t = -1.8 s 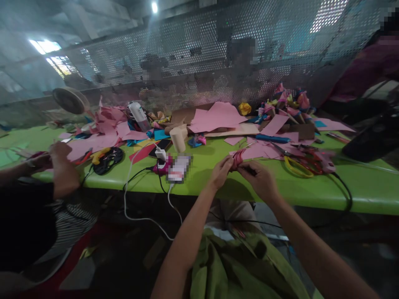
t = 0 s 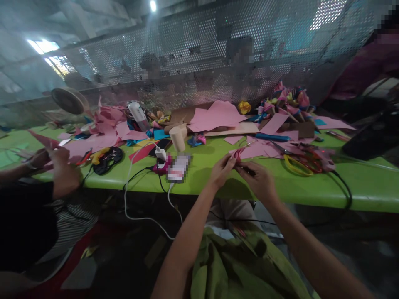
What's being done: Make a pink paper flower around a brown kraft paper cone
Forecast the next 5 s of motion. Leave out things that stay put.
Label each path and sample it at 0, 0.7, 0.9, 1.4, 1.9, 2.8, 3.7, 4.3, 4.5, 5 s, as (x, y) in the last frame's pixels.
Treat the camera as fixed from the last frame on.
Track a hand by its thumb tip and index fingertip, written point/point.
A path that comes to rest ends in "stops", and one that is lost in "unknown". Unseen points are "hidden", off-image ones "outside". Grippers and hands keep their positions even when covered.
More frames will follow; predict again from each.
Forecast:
left hand: (235, 157)/(240, 157) (236, 158)/(241, 157) (236, 157)/(240, 157) (236, 157)/(240, 160) (235, 158)/(236, 163) (234, 156)/(234, 165) (236, 157)/(236, 162) (237, 160)/(236, 167) (236, 160)/(236, 166) (236, 160)/(238, 163)
right hand: (236, 168)/(233, 168) (235, 168)/(234, 169) (236, 168)/(235, 168) (238, 168)/(235, 168) (239, 169)/(238, 169) (245, 167)/(245, 164) (244, 168)/(241, 167) (239, 167)/(241, 167) (241, 167)/(239, 167) (241, 168)/(238, 170)

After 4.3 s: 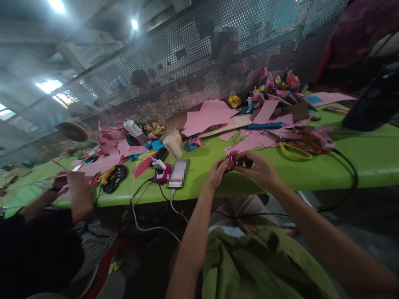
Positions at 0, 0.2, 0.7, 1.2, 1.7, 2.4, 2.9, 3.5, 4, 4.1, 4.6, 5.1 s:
brown kraft paper cone: hidden hidden hidden hidden (225, 171) (228, 172) (227, 173) (225, 159) stops
left hand: (230, 158)/(232, 165) (229, 158)/(232, 164) (230, 158)/(233, 160) (227, 157)/(233, 159) (226, 157)/(233, 160) (230, 161)/(233, 164) (233, 166)/(236, 159) (236, 166)/(232, 155) (233, 166)/(231, 156) (232, 166)/(231, 156) (229, 167)/(230, 157) (230, 164)/(228, 153)
right hand: (232, 165)/(235, 164) (234, 165)/(233, 165) (235, 166)/(232, 168) (238, 167)/(235, 170) (237, 168)/(235, 171) (244, 169)/(239, 173) (241, 168)/(236, 170) (238, 168)/(235, 170) stops

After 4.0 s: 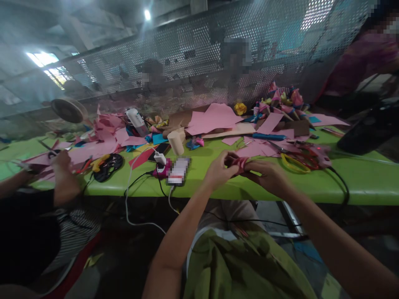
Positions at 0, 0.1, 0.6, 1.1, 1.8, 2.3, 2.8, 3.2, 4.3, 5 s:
pink paper flower: (241, 165) (241, 165) (239, 165) (240, 162) (240, 164) (238, 164) (236, 163) (239, 161) (237, 157) (240, 158)
left hand: (239, 169)/(238, 159) (239, 169)/(238, 159) (235, 169)/(237, 160) (236, 166)/(235, 156) (238, 171)/(239, 159) (235, 172)/(237, 160) (232, 172)/(240, 158) (236, 168)/(239, 153) (240, 167)/(236, 149) (240, 171)/(239, 151)
right hand: (242, 172)/(238, 174) (242, 172)/(239, 175) (241, 172)/(237, 174) (242, 170)/(239, 172) (242, 170)/(240, 173) (238, 171)/(240, 176) (238, 171)/(238, 175) (240, 169)/(238, 171) (242, 163)/(240, 164) (240, 165)/(239, 169)

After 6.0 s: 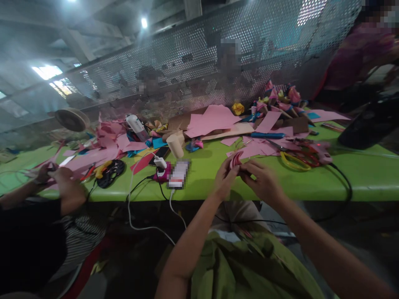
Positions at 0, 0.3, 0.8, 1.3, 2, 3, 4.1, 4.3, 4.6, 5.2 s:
pink paper flower: (236, 160) (233, 165) (238, 171) (238, 171) (238, 167) (242, 167) stops
left hand: (239, 165)/(240, 154) (229, 164)/(239, 157) (237, 169)/(238, 167) (235, 168)/(240, 167) (235, 163)/(239, 165) (239, 163)/(244, 164) (238, 163)/(242, 163) (239, 163)/(245, 162) (240, 164)/(245, 163) (238, 164)/(242, 163)
right hand: (240, 172)/(235, 174) (243, 172)/(242, 172) (245, 171)/(241, 162) (249, 168)/(246, 167) (246, 170)/(245, 170) (246, 173)/(241, 175) (250, 173)/(247, 172) (246, 174)/(242, 172) (245, 173)/(241, 175) (247, 176)/(244, 176)

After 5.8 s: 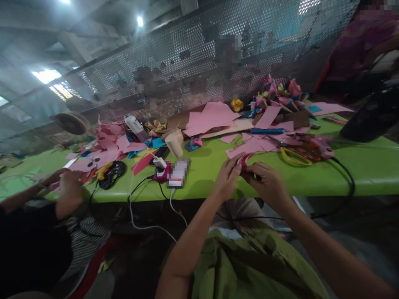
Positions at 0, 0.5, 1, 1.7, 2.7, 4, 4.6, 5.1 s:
pink paper flower: (244, 161) (245, 161) (244, 164) (245, 161) (232, 155) (231, 140) (226, 139) (231, 135)
brown kraft paper cone: hidden hidden hidden hidden (225, 160) (227, 151) stops
left hand: (240, 164)/(247, 154) (241, 162)/(247, 156) (237, 163)/(247, 160) (240, 163)/(247, 153) (240, 169)/(234, 154) (229, 150)/(233, 151) (226, 149)/(231, 147) (233, 159)/(232, 144)
right hand: (241, 172)/(238, 176) (243, 173)/(241, 175) (247, 177)/(242, 179) (242, 174)/(238, 174) (243, 161)/(243, 160) (232, 147)/(228, 134) (232, 144)/(233, 145) (240, 138)/(240, 136)

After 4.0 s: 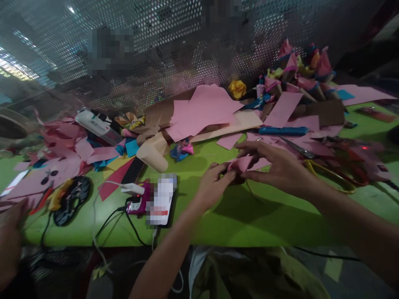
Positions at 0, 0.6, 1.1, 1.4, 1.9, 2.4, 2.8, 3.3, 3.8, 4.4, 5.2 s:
pink paper flower: (242, 165) (234, 164) (246, 163) (254, 175) (230, 195) stops
brown kraft paper cone: (232, 173) (231, 174) (229, 175) (223, 171) (220, 169) (218, 168) (224, 168) (231, 169) stops
pink hot glue gun: (367, 159) (367, 159) (367, 159) (367, 159) (367, 159) (357, 153) outside (396, 143) (297, 166) (290, 168) (293, 169)
left hand: (235, 171)/(239, 170) (231, 171)/(237, 164) (244, 191)/(238, 160) (236, 179)/(232, 163) (230, 174)/(223, 165) (229, 173)/(222, 161) (231, 176)/(223, 165) (236, 180)/(229, 168) (236, 181)/(232, 172) stops
right hand: (241, 171)/(233, 148) (239, 164)/(240, 164) (254, 156)/(254, 154) (256, 167)/(253, 169) (316, 158)/(312, 157) (356, 161)/(372, 164) outside (350, 181)/(351, 168) (284, 181)/(288, 180) (275, 182)/(277, 184) (275, 180)/(281, 182)

